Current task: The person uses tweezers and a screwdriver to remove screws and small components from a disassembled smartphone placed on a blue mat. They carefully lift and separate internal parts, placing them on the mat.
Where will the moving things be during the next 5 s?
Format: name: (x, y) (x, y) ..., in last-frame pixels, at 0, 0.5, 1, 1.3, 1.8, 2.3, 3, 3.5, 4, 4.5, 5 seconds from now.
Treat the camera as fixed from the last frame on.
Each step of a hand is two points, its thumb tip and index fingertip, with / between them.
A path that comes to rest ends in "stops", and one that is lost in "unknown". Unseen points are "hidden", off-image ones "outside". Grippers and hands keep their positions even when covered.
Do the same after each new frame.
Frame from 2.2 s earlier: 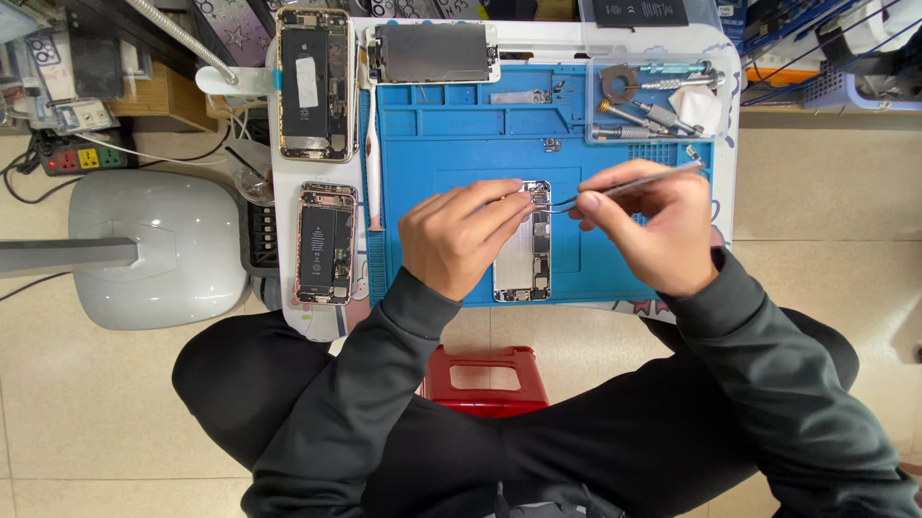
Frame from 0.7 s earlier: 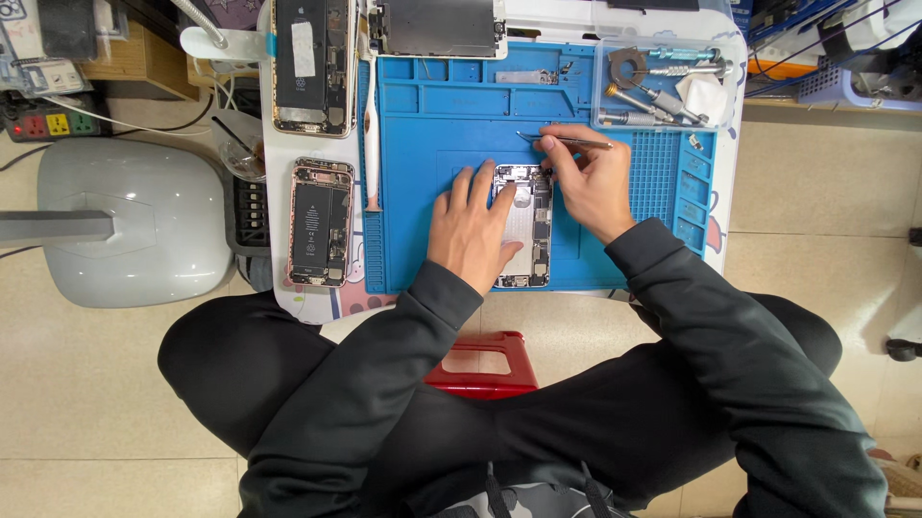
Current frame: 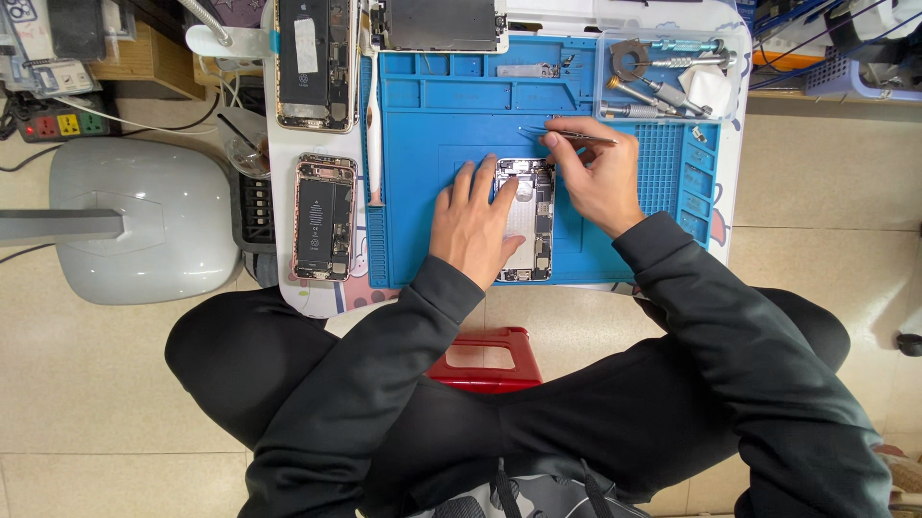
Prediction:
opened silver phone chassis: (526, 220) (525, 215) (532, 218) (532, 202) (498, 200) (501, 169) (546, 191) (561, 145) (560, 139) stops
curved metal tweezers: (569, 137) (597, 179) (584, 191) (591, 189) (544, 238) (628, 198) (645, 162) stops
gray precision screwdriver: (670, 95) (670, 95) (670, 95) (670, 95) (670, 95) (670, 95) (678, 94) (680, 80) (576, 174) (570, 158) (569, 160)
left hand: (518, 239)/(513, 185) (524, 288)/(540, 241) (519, 271)/(552, 237) (531, 236)/(544, 225) (492, 225)/(507, 156) (469, 196)/(473, 130) (497, 186)/(521, 178) (516, 170)/(527, 148) stops
right hand: (552, 135)/(547, 125) (561, 182)/(547, 167) (556, 184)/(541, 170) (557, 183)/(540, 167) (522, 223)/(506, 211) (626, 191)/(620, 177) (699, 107)/(690, 103) (682, 86)/(704, 73) (561, 177)/(563, 172) (552, 162)/(560, 157) (553, 165)/(558, 160)

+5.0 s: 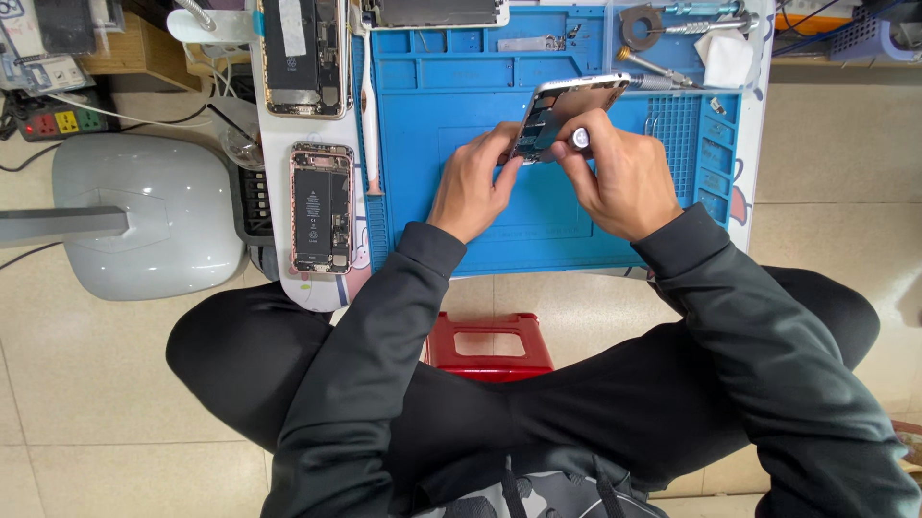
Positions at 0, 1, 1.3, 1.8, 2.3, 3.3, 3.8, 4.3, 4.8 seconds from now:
right hand: (560, 145)/(566, 139) (542, 152)/(555, 154) (544, 145)/(548, 153) (540, 147)/(546, 147) (549, 142)/(551, 141) (554, 134)/(556, 138) (546, 139)/(554, 142) (546, 145)/(552, 138) (556, 142)/(557, 141)

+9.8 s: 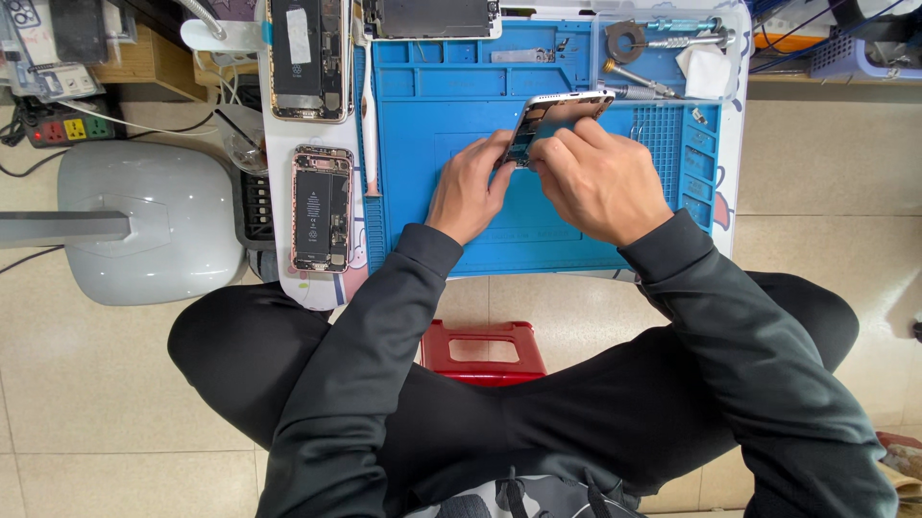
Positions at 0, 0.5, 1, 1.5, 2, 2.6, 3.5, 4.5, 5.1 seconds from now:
opened silver phone chassis: (558, 117) (558, 129) (555, 131) (538, 137) (475, 144) (494, 135) stops
curved metal tweezers: (637, 135) (637, 135) (637, 135) (637, 135) (637, 135) (607, 183) (582, 210) (572, 226) (582, 207)
gray precision screwdriver: hidden (558, 176) (601, 170) (676, 68) (663, 75) stops
left hand: (513, 159)/(523, 141) (512, 159)/(524, 140) (514, 159)/(523, 145) (504, 172)/(511, 159) (446, 180)/(447, 179) (465, 175)/(469, 155) stops
right hand: (540, 158)/(545, 157) (575, 165)/(567, 163) (622, 155)/(608, 159) (695, 71)/(686, 63) (675, 93)/(673, 90) (618, 187)/(602, 179) (561, 195)/(553, 192) (556, 207)/(543, 200) (554, 199)/(551, 195)

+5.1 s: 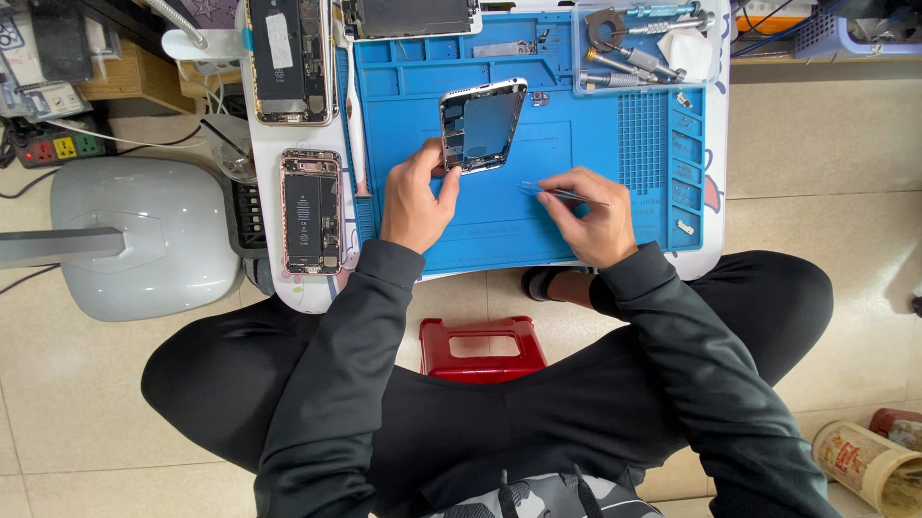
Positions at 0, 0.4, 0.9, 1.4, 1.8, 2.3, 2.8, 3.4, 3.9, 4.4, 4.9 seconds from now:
curved metal tweezers: (568, 196) (563, 194) (560, 194) (565, 189) (585, 129) (551, 103) (549, 107) (546, 104) (581, 154) (513, 177) (508, 180)
right hand: (541, 190)/(537, 186) (539, 187)/(533, 187) (538, 187)/(532, 187) (537, 186)/(532, 186) (554, 120)/(551, 118) (521, 100)/(516, 97) (521, 105)/(517, 103) (523, 104)/(516, 100) (547, 145)/(556, 143) (489, 178)/(485, 172) (486, 177)/(481, 174)

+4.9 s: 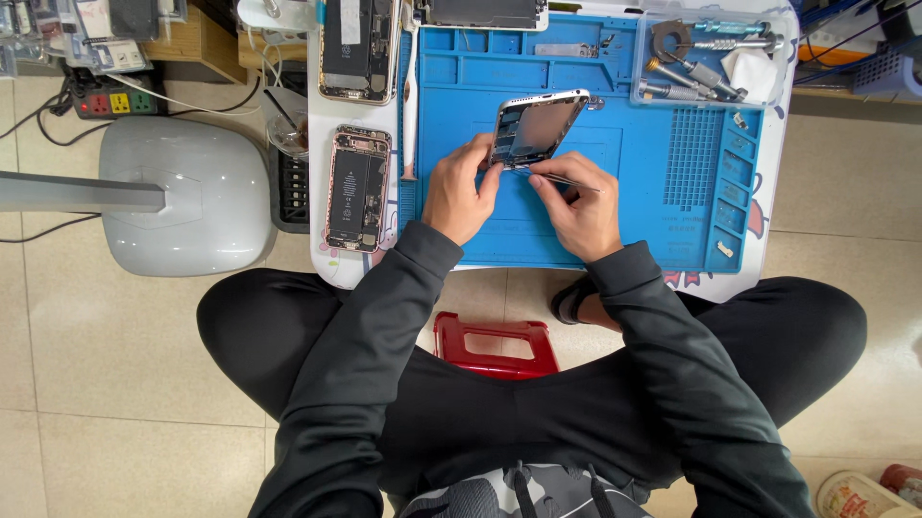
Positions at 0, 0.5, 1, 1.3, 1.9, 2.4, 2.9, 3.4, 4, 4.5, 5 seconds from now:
curved metal tweezers: (556, 178) (569, 178) (567, 183) (563, 182) (560, 188) (556, 188) (556, 187) (555, 184) (604, 166) (615, 115) (615, 119)
right hand: (534, 173)/(530, 169) (545, 171)/(540, 170) (541, 177)/(539, 177) (539, 176)/(536, 176) (534, 183)/(531, 182) (529, 183)/(525, 184) (530, 179)/(526, 179) (531, 177)/(525, 175) (570, 158)/(569, 158) (589, 107)/(585, 105) (593, 107)/(590, 105)

